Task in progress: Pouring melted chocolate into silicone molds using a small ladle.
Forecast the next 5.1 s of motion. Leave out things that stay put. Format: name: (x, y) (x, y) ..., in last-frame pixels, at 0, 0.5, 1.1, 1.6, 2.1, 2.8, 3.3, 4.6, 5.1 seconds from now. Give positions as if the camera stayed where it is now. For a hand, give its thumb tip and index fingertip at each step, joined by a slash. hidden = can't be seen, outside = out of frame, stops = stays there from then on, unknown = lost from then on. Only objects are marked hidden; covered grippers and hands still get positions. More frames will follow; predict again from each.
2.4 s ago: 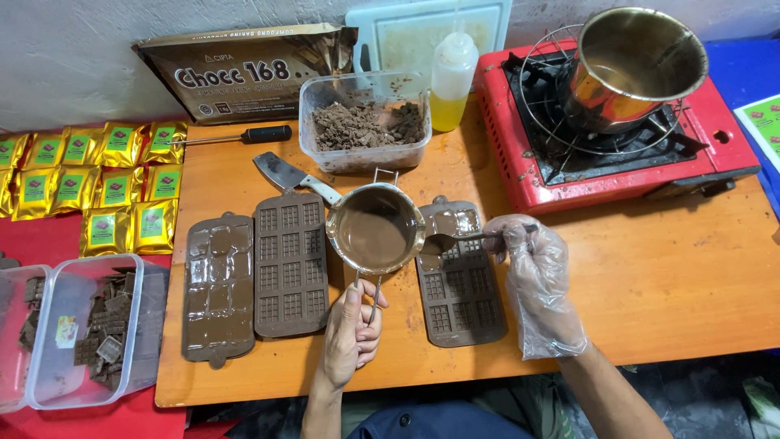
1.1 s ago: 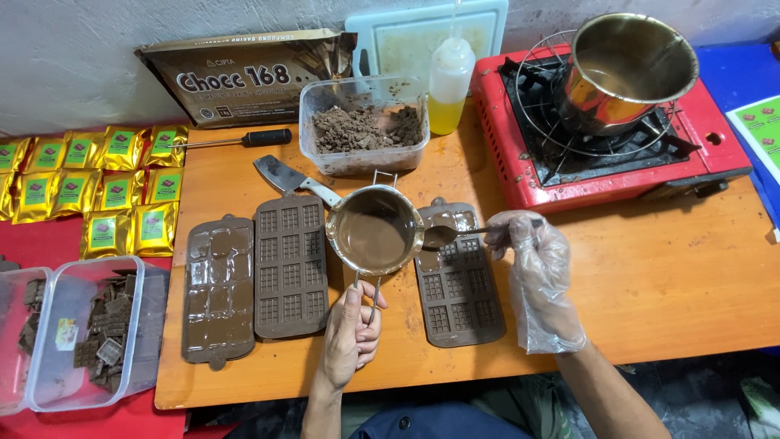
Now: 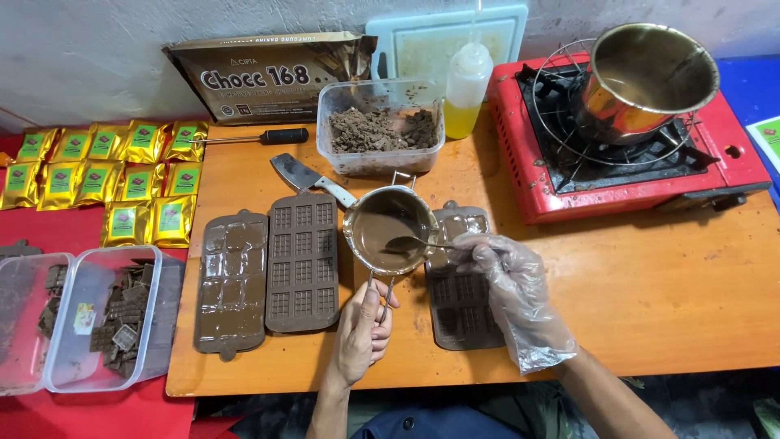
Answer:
metal spoon: (436, 246) (431, 252) (439, 250) (493, 237) (532, 229) (524, 229) (522, 226) (524, 225) (404, 247)
right hand: (476, 249)/(459, 246) (466, 244)/(446, 247) (475, 225)/(459, 242) (553, 217)/(534, 229) (589, 224)/(561, 229) (567, 229)/(545, 228) (566, 230)/(543, 229) (586, 217)/(564, 228) (431, 261)/(414, 248)

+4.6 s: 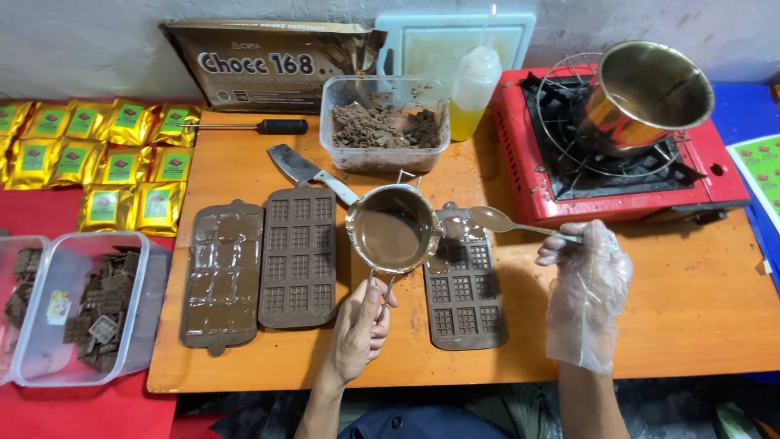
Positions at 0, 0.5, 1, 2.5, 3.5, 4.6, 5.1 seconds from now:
metal spoon: (529, 228) (411, 244) (421, 220) (454, 236) (522, 241) stops
right hand: (591, 224)/(568, 233) (437, 259)/(421, 247) (463, 259)/(458, 250) (510, 217)/(489, 229) (559, 258)/(540, 250) stops

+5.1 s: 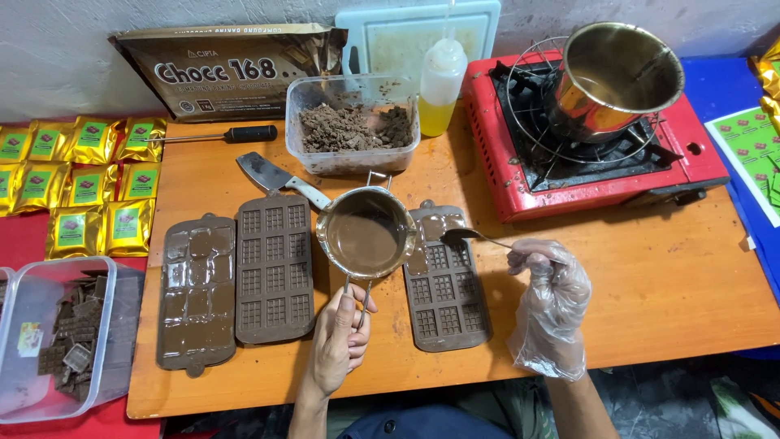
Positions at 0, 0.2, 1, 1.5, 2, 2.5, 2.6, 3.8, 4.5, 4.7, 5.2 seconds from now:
metal spoon: (497, 243) (497, 243) (507, 239) (501, 230) (503, 225) (500, 225) (500, 225) (392, 235) (387, 226) (380, 246) (387, 218)
right hand: (536, 254)/(517, 251) (540, 253)/(520, 252) (547, 251)/(527, 248) (537, 241)/(523, 236) (541, 239)/(524, 231) (546, 241)/(525, 234) (549, 241)/(527, 234) (435, 252)/(411, 245) (418, 232)/(406, 228) (412, 247)/(400, 242) (411, 237)/(402, 229)

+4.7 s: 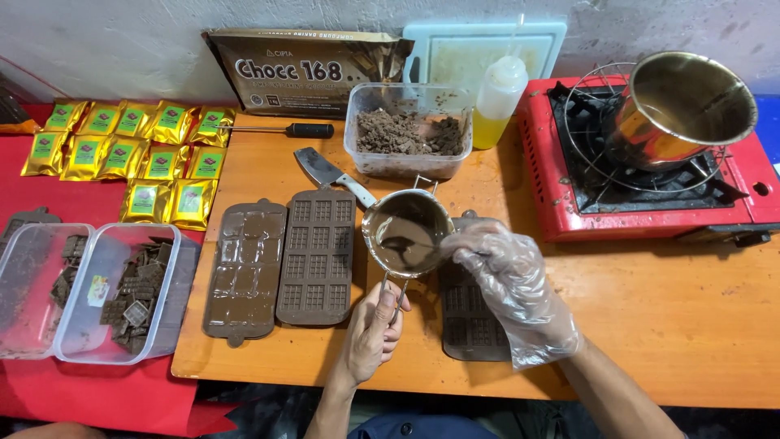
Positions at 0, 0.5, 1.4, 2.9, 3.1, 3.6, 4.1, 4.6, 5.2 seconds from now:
metal spoon: (427, 246) (438, 220) (426, 212) (442, 261) (439, 265) (443, 260) (439, 256) (434, 267) (440, 258)
left hand: (388, 295)/(405, 312) (396, 297)/(405, 313) (399, 300)/(418, 301) (388, 296)/(403, 314) (387, 296)/(403, 314) (400, 302)/(399, 311) (407, 308)/(400, 315) (409, 309)/(401, 316) (413, 311)/(404, 316)
right hand: (458, 251)/(446, 245) (458, 241)/(451, 233) (441, 202)/(438, 194) (475, 274)/(463, 267) (466, 276)/(456, 268) (475, 276)/(460, 270) (488, 298)/(462, 270) (466, 272)/(449, 274) (472, 244)/(452, 252)

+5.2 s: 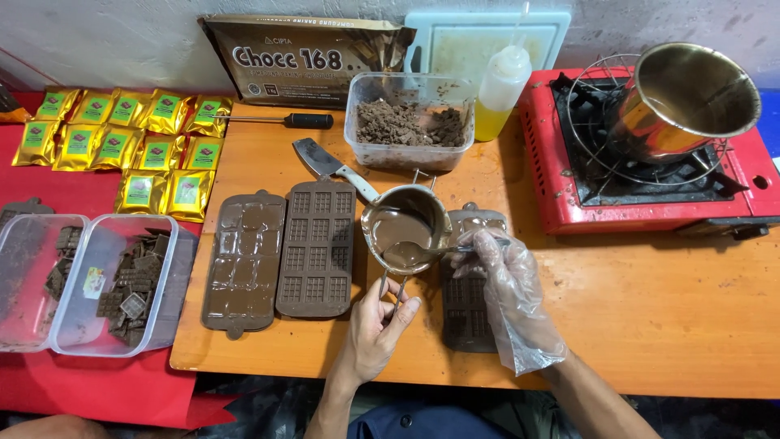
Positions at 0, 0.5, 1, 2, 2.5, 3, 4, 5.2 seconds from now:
metal spoon: (444, 250) (450, 250) (532, 260) (528, 261) (526, 263) (522, 268) (517, 276) (514, 256)
right hand: (477, 236)/(456, 244) (487, 223)/(469, 238) (580, 245)/(559, 257) (571, 252)/(542, 260) (565, 258)/(540, 268) (561, 266)/(531, 275) (556, 266)/(529, 281) (545, 246)/(527, 252)

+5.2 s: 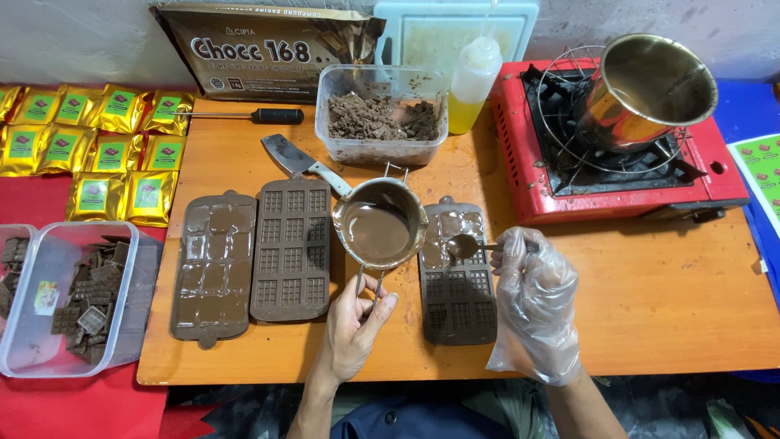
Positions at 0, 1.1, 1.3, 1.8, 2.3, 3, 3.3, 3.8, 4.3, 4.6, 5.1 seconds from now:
metal spoon: (490, 246) (504, 248) (508, 221) (422, 242) (415, 239) (437, 241) (536, 247) (526, 250) (523, 247) stops
right hand: (519, 235)/(502, 242) (542, 222)/(517, 242) (561, 195)/(525, 214) (462, 254)/(441, 248) (447, 217)/(427, 234) (480, 208)/(466, 224) (588, 231)/(560, 244) (571, 237)/(543, 247) (563, 236)/(536, 248) (560, 233)/(539, 243) (552, 234)/(525, 245)

